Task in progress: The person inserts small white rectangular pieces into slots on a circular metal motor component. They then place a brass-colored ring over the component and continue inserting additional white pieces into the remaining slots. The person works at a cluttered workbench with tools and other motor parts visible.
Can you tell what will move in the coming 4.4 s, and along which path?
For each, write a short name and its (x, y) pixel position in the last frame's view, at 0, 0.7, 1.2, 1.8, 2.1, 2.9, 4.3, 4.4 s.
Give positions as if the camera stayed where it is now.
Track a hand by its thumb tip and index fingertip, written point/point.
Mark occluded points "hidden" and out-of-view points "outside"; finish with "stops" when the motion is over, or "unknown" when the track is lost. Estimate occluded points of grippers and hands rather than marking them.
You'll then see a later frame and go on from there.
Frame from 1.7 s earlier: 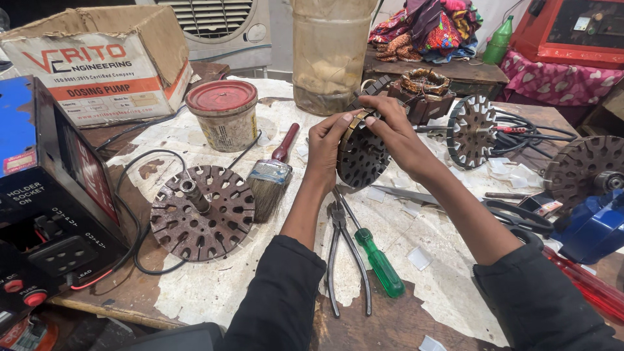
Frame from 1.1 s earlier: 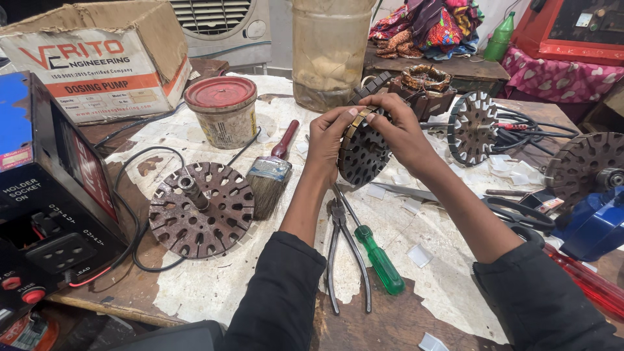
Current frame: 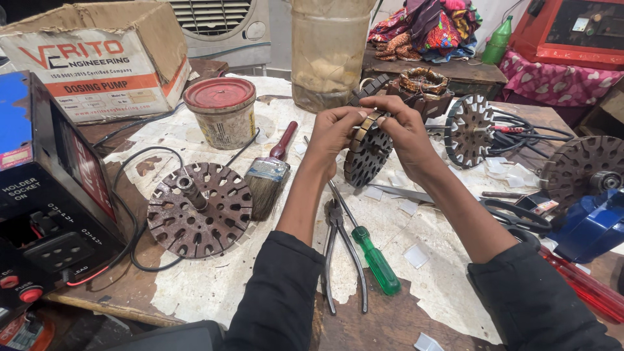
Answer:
left hand: (362, 113)/(371, 114) (361, 116)/(368, 116) (365, 119)/(373, 118) (362, 121)/(365, 121) (366, 119)/(368, 120) (360, 120)/(363, 122) (363, 117)/(359, 110) (362, 117)/(358, 111)
right hand: (379, 122)/(363, 106) (378, 124)/(366, 103) (384, 124)/(373, 104) (381, 127)/(370, 109) (383, 127)/(371, 109) (380, 126)/(366, 107) (372, 134)/(370, 96) (372, 133)/(369, 95)

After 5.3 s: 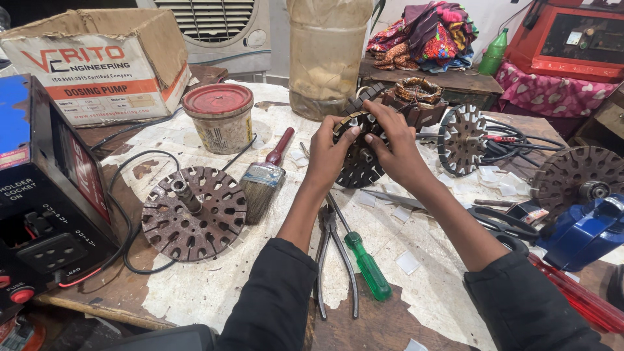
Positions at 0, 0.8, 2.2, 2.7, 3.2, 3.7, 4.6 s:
left hand: (357, 128)/(350, 126) (351, 126)/(345, 126) (361, 126)/(350, 120) (360, 125)/(350, 127) (331, 112)/(343, 114) (327, 119)/(336, 119) (326, 120)/(342, 127)
right hand: (369, 140)/(366, 103) (367, 138)/(373, 97) (369, 139)/(373, 101) (369, 139)/(372, 101) (366, 139)/(371, 98) (381, 144)/(380, 126) (414, 182)/(412, 173)

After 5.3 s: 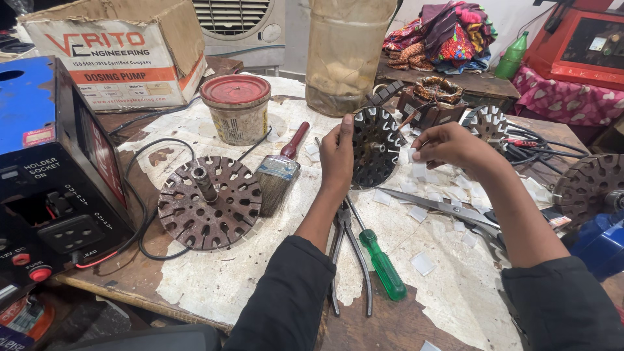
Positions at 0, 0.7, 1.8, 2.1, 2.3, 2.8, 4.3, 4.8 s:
small white insulation piece: (413, 155) (402, 160) (385, 129) (383, 124) (383, 124) (380, 130) (392, 137) (382, 129)
left hand: (348, 116)/(362, 137) (350, 117)/(355, 139) (381, 133)/(377, 124) (382, 134)/(380, 116) (382, 134)/(375, 111) (380, 133)/(373, 126) (385, 139)/(386, 128) (379, 131)/(375, 129)
right hand: (416, 157)/(414, 154) (409, 168)/(406, 160) (393, 124)/(394, 116) (391, 123)/(389, 117) (390, 123)/(388, 118) (389, 123)/(381, 124) (394, 130)/(394, 140) (390, 126)/(383, 129)

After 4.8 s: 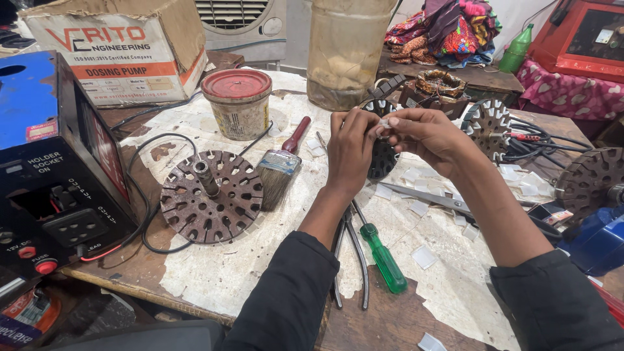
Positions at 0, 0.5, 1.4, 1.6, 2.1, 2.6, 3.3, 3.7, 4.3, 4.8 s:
dark slotted metal motor stator: (376, 141) (378, 142) (381, 141) (381, 141) (387, 143) (387, 144) (387, 143) (390, 142) stops
left hand: (380, 125)/(376, 123) (375, 120)/(373, 119) (379, 122)/(371, 107) (374, 120)/(365, 110) (382, 126)/(381, 109) (386, 130)/(386, 112) stops
right hand: (392, 121)/(385, 123) (388, 129)/(383, 115) (391, 121)/(391, 120) (395, 119)/(395, 118) (392, 122)/(392, 114) (395, 120)/(396, 112) (393, 121)/(395, 113) (396, 118)/(395, 111) (394, 119)/(397, 117) (391, 125)/(411, 108)

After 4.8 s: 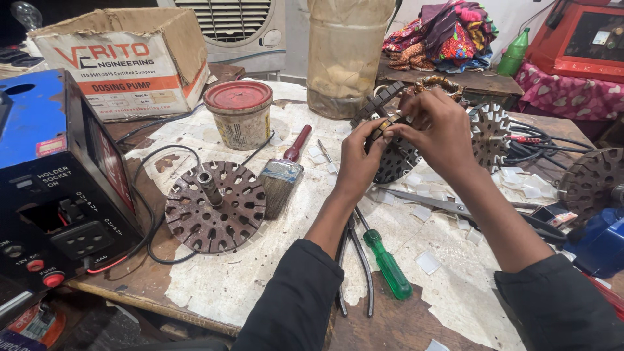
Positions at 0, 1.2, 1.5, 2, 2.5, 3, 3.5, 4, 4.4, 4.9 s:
left hand: (387, 138)/(387, 119) (393, 130)/(382, 120) (378, 124)/(382, 122) stops
right hand: (392, 131)/(410, 114) (396, 128)/(392, 112) (401, 126)/(388, 109) (394, 132)/(385, 106) (394, 135)/(383, 108) (388, 131)/(383, 110) (391, 130)/(389, 111) (387, 131)/(379, 113) stops

